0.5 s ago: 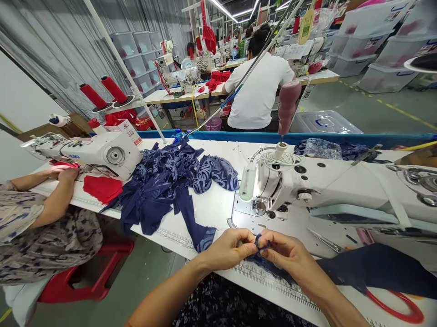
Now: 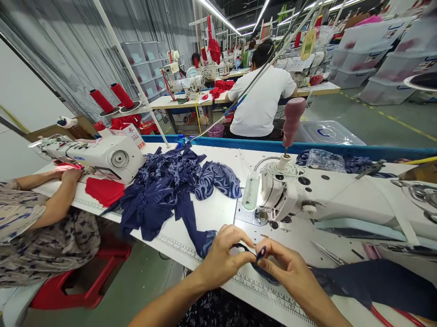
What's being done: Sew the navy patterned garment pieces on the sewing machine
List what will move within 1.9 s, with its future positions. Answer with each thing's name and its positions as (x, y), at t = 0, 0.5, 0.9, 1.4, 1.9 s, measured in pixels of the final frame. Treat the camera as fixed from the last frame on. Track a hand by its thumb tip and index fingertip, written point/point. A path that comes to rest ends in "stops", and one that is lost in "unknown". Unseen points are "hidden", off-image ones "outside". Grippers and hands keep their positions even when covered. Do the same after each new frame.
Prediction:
navy patterned garment piece: (261, 258) (252, 251) (250, 253) (260, 260) (253, 258)
left hand: (258, 255)/(255, 251) (249, 248)/(249, 254) (247, 247)/(248, 253) (249, 251)/(250, 259) (250, 254)/(250, 261)
right hand: (256, 253)/(262, 261) (255, 247)/(258, 247) (255, 251)/(257, 249) (258, 249)/(262, 253) (257, 251)/(256, 251)

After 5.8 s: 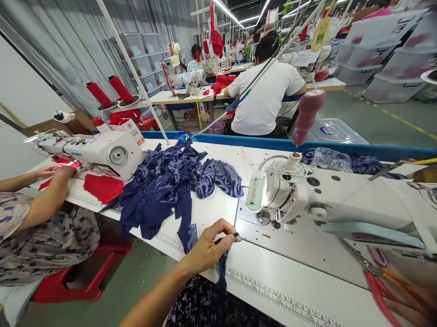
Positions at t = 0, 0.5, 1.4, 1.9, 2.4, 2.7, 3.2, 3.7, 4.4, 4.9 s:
navy patterned garment piece: (224, 253) (235, 248) (258, 247) (260, 245) (263, 245) (263, 252) (264, 250) (264, 247) (264, 246) (266, 250)
left hand: (234, 236)/(234, 240) (244, 233)/(244, 231) (240, 243)/(243, 219) (274, 293)/(273, 258) (265, 284)/(266, 257) (264, 283)/(265, 262) (266, 285)/(266, 258) (265, 283)/(265, 257) stops

